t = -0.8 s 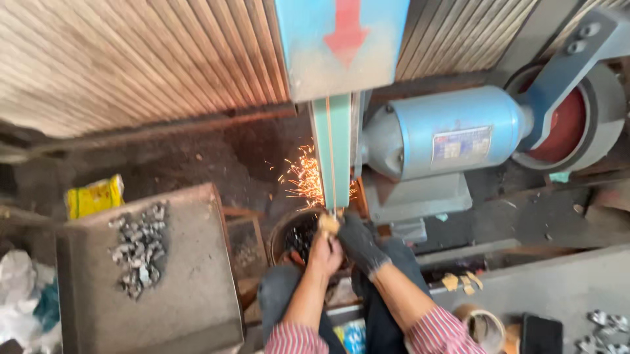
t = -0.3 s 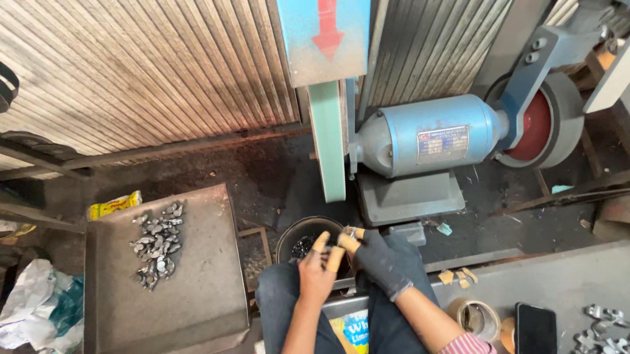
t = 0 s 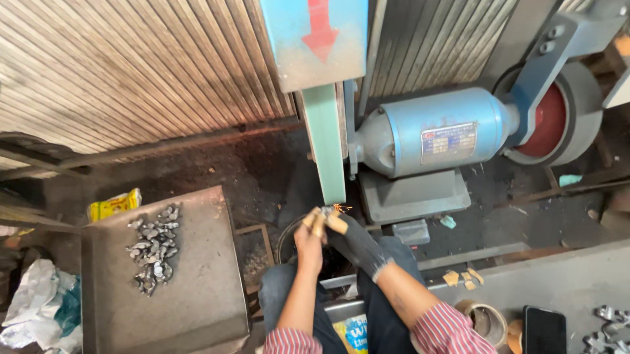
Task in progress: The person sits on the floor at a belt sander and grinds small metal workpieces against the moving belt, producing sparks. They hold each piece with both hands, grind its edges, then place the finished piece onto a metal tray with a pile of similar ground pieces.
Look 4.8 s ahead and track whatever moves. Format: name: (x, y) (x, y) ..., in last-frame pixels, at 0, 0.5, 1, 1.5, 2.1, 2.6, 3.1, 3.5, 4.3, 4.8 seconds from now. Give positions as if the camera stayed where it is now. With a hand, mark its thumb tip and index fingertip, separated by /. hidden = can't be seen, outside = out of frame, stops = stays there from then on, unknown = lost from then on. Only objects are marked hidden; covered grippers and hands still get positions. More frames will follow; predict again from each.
small metal workpiece: (327, 210) (338, 245) (334, 219) (334, 219) (319, 222) hidden hidden hidden hidden hidden
pile of small metal pieces: (155, 248) (155, 248) (155, 248) (155, 248) (155, 248) (152, 242) (144, 254) (150, 278) (179, 298) (179, 298)
small metal workpiece: hidden hidden hidden hidden hidden hidden hidden (161, 214) (161, 214) (219, 224)
left hand: (324, 212)/(325, 205) (352, 247)/(348, 245) (349, 223)/(346, 224) (335, 222)/(335, 213) (295, 232)/(282, 216) (171, 253)/(149, 246) (173, 193)/(127, 206) (204, 231)/(187, 231) (182, 242)/(178, 239) (233, 221)/(227, 216)
right hand: (327, 222)/(318, 218) (337, 238)/(334, 238) (337, 216)/(336, 221) (342, 220)/(335, 218) (330, 237)/(333, 224) (313, 277)/(314, 253) (307, 262)/(308, 241) (306, 280)/(307, 258) (306, 288)/(304, 268) (312, 269)/(312, 251)

